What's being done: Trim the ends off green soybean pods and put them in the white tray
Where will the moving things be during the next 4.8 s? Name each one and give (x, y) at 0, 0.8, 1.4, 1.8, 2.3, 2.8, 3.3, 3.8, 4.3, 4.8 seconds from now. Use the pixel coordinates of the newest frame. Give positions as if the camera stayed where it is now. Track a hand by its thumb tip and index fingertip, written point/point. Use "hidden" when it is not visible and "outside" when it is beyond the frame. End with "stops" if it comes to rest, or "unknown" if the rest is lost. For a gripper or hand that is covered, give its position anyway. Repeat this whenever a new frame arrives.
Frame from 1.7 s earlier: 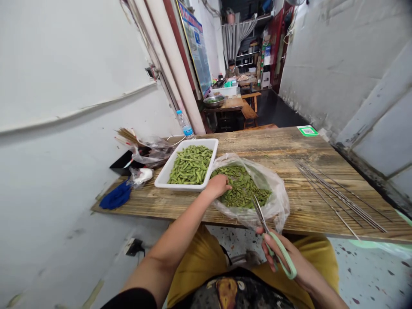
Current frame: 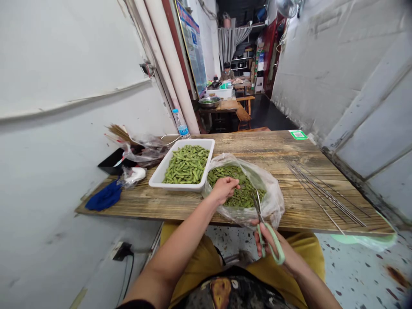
scissors with pale green handles: (263, 227) (263, 228) (258, 221) (259, 222) (257, 222) (260, 227) (262, 231) (260, 230) (255, 225) (253, 224)
green soybean pod: (238, 186) (245, 187) (243, 196) (239, 192) (243, 194) hidden hidden hidden hidden hidden
green soybean pod: hidden hidden hidden hidden hidden hidden hidden hidden (231, 184) (237, 202)
left hand: (240, 181)/(239, 185) (247, 186)/(242, 190) (244, 197)/(241, 197) (244, 189)/(238, 189) (246, 192)/(241, 193) (183, 148)/(180, 144) (228, 198)/(235, 195) (231, 184)/(233, 185) (232, 186)/(234, 186) (241, 200)/(235, 207)
right hand: (258, 224)/(252, 224) (259, 226)/(254, 227) (250, 222)/(251, 226) (254, 221)/(250, 222) (250, 220)/(251, 228) (258, 227)/(252, 227) (257, 229)/(252, 229) (256, 228)/(251, 228) (250, 224)/(246, 224) (245, 228)/(244, 222)

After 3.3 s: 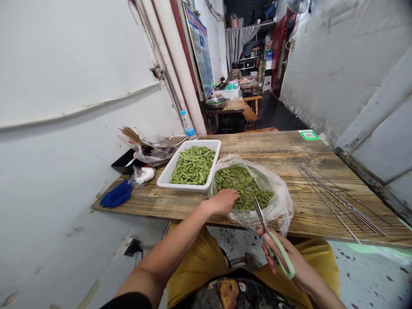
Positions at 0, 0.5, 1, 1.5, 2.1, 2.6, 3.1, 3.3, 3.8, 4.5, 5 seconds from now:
scissors with pale green handles: (269, 236) (267, 234) (262, 229) (259, 228) (261, 226) (263, 224) (269, 210) (256, 192) (262, 179) (267, 166) (273, 165)
green soybean pod: hidden hidden (236, 186) (243, 204) (241, 203) hidden hidden hidden hidden hidden hidden
left hand: (234, 200)/(241, 197) (237, 186)/(238, 187) (238, 188)/(240, 187) (247, 202)/(241, 209) (246, 201)/(243, 209) (183, 156)/(184, 156) (226, 202)/(231, 205) (233, 186)/(239, 186) (246, 165)/(250, 160) (253, 174)/(259, 166) (249, 170)/(252, 172)
right hand: (263, 233)/(258, 233) (263, 232)/(257, 232) (257, 228)/(252, 228) (251, 232)/(249, 225) (253, 232)/(252, 225) (255, 227)/(253, 223) (258, 210)/(260, 212) (252, 185)/(252, 192) (255, 176)/(255, 182) (262, 171)/(272, 170) (273, 167)/(276, 168)

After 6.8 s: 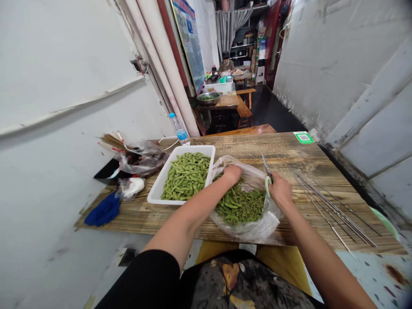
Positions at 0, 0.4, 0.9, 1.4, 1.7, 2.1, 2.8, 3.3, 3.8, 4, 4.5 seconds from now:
scissors with pale green handles: (268, 175) (274, 176) (258, 225) (262, 230) (263, 230) (262, 228) (264, 231) (268, 232) (265, 228) (263, 228) (267, 230)
green soybean pod: hidden hidden hidden hidden (241, 195) (242, 195) (247, 204) (242, 195) (247, 201) (247, 201) hidden
left hand: (239, 174)/(241, 174) (225, 197)/(235, 189) (226, 203)/(233, 201) (236, 192)/(235, 194) (245, 198)/(246, 197) (245, 199)/(244, 197) (253, 207)/(246, 205) (249, 195)/(241, 196) (251, 198)/(240, 202) (247, 197)/(237, 200) (242, 205)/(240, 207)
right hand: (268, 179)/(270, 175) (273, 180)/(276, 180) (255, 217)/(252, 224) (254, 235)/(253, 230) (256, 231)/(254, 226) (256, 233)/(259, 220) (260, 234)/(260, 223) (261, 233)/(258, 230) (257, 230)/(255, 232) (254, 228)/(255, 234) (260, 230)/(257, 230)

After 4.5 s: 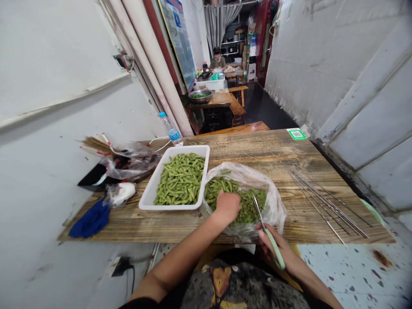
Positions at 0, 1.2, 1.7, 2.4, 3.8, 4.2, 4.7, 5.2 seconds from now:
green soybean pod: hidden hidden hidden hidden (244, 210) (242, 213) (245, 207) (238, 198)
left hand: (240, 206)/(238, 208) (243, 202)/(242, 207) (246, 197)/(243, 197) (252, 204)/(245, 208) (246, 210)/(243, 213) (245, 216)/(240, 220) (247, 212)/(243, 215) (249, 201)/(244, 199)
right hand: (258, 231)/(255, 230) (255, 232)/(252, 230) (256, 231)/(255, 234) (256, 236)/(255, 232) (258, 237)/(254, 232) (256, 243)/(252, 236) (259, 241)/(258, 242) (265, 236)/(256, 235)

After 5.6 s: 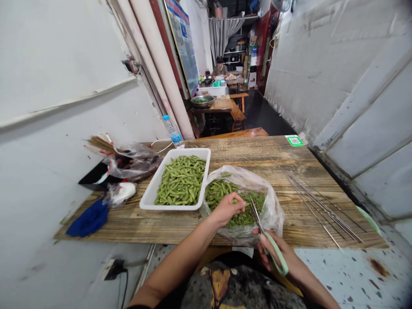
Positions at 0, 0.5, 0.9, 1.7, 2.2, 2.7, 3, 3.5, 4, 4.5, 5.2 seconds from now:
green soybean pod: (237, 202) (237, 203) (220, 188) hidden hidden hidden hidden hidden hidden hidden hidden
left hand: (249, 203)/(241, 204) (249, 204)/(242, 205) (224, 187)/(224, 188) (239, 213)/(238, 214) (239, 204)/(236, 205) (237, 207)/(238, 207) (243, 204)/(245, 203) (246, 206)/(244, 206) (247, 200)/(241, 200) (251, 202)/(243, 204) (251, 203)/(241, 208)
right hand: (259, 234)/(253, 233) (253, 236)/(249, 240) (252, 236)/(247, 234) (260, 238)/(254, 234) (257, 236)/(254, 236) (257, 235)/(254, 238) (257, 235)/(255, 240) (256, 232)/(257, 243) (256, 235)/(253, 236) (255, 230)/(250, 235) (251, 230)/(251, 242)

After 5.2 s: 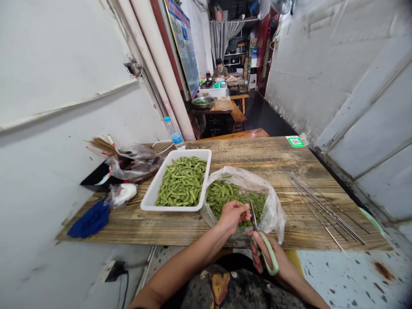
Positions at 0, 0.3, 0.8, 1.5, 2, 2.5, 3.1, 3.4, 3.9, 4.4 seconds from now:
green soybean pod: (246, 209) (234, 194) hidden hidden hidden hidden hidden hidden hidden hidden
green soybean pod: hidden hidden hidden (245, 209) (244, 201) (244, 206) (239, 199) hidden hidden hidden
green soybean pod: hidden hidden hidden hidden hidden hidden hidden hidden (237, 192) (248, 208)
left hand: (252, 204)/(242, 210) (237, 194)/(235, 194) (238, 210)/(236, 211) (246, 211)/(246, 210) (249, 201)/(243, 202) (251, 204)/(243, 209) (243, 196)/(237, 200) (230, 189)/(233, 189) (235, 196)/(239, 197) (247, 208)/(247, 211)
right hand: (253, 232)/(252, 244) (254, 235)/(250, 236) (258, 237)/(253, 237) (255, 239)/(252, 241) (256, 237)/(250, 236) (254, 232)/(249, 235) (252, 233)/(253, 242) stops

